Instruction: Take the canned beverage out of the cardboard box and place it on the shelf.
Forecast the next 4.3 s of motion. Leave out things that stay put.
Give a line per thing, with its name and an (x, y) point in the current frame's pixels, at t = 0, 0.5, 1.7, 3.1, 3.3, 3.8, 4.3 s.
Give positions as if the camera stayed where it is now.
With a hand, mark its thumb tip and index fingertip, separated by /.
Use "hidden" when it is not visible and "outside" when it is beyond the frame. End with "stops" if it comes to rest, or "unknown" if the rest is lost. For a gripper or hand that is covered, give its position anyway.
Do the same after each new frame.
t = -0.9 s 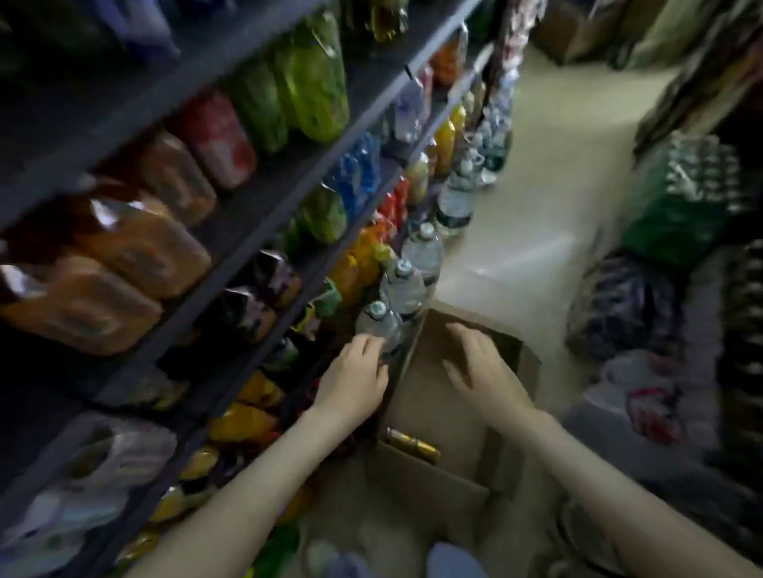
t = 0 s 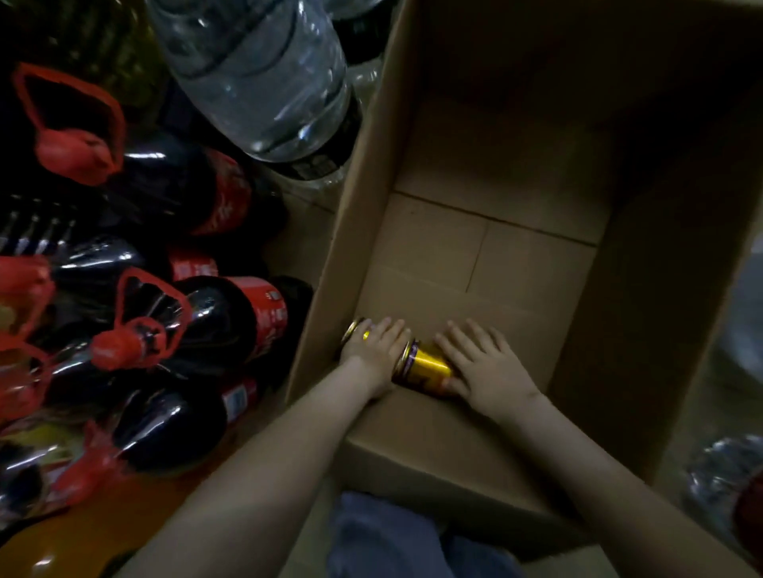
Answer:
gold Red Bull can: (370, 343) (393, 312) hidden hidden hidden hidden hidden
gold Red Bull can: (432, 371) (446, 331) hidden hidden hidden hidden hidden
left hand: (395, 372)/(405, 322) (391, 334)/(394, 283) unknown
right hand: (446, 384)/(444, 352) (453, 360)/(446, 299) unknown

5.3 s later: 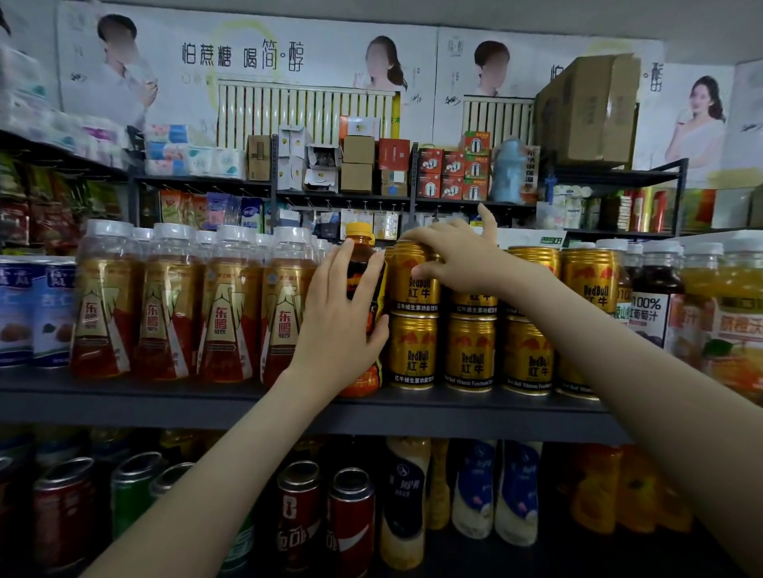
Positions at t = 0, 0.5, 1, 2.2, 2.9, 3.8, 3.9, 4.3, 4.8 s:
left hand: (383, 310)/(371, 253) (454, 342)/(460, 291) (486, 352)/(489, 286) (470, 361)/(461, 306) (308, 346)/(274, 273) (194, 342)/(169, 281) (197, 344)/(169, 283) (114, 328)/(86, 268) (114, 333)/(69, 269)
right hand: (406, 262)/(398, 231) (548, 290)/(577, 220) (565, 356)/(623, 277) (509, 352)/(563, 270) (318, 343)/(356, 271) (267, 366)/(282, 292) (265, 362)/(276, 288) (204, 354)/(209, 281) (157, 378)/(150, 294)

